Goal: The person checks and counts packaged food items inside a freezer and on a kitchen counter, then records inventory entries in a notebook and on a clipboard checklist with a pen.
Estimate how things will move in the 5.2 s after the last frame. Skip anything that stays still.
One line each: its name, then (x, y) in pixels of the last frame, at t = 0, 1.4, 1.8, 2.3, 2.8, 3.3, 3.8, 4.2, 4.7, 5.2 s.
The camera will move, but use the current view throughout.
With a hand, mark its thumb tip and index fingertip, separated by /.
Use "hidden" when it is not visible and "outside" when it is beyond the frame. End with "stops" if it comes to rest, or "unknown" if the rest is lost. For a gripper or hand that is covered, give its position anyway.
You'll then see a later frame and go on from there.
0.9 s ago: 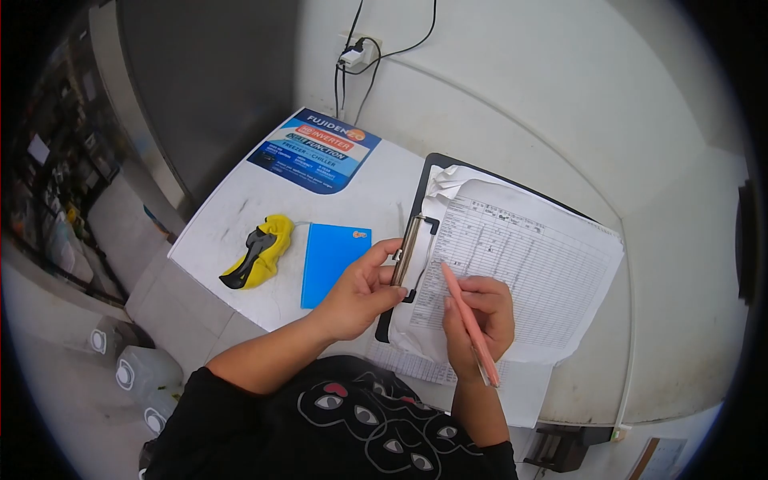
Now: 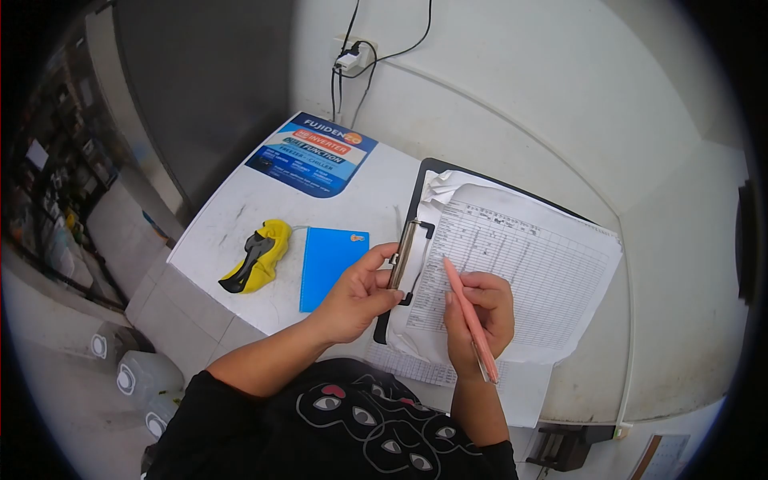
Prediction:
black clipboard with checklist papers: (498, 264) (492, 258) (491, 257) (496, 258) (498, 259) (497, 257) (499, 266) (488, 258) (381, 245) (374, 247)
pink pen: (470, 318) hidden (458, 326) (463, 325) (465, 322) (480, 322) (508, 326) (525, 327) (504, 342) (443, 344)
left hand: (400, 298)/(407, 248) (398, 290)/(403, 241) (397, 289)/(402, 241) (400, 289)/(405, 241) (402, 290)/(406, 242) (396, 287)/(398, 239) (394, 287)/(395, 236) (386, 282)/(384, 236) (332, 264)/(325, 244) (332, 288)/(364, 285)

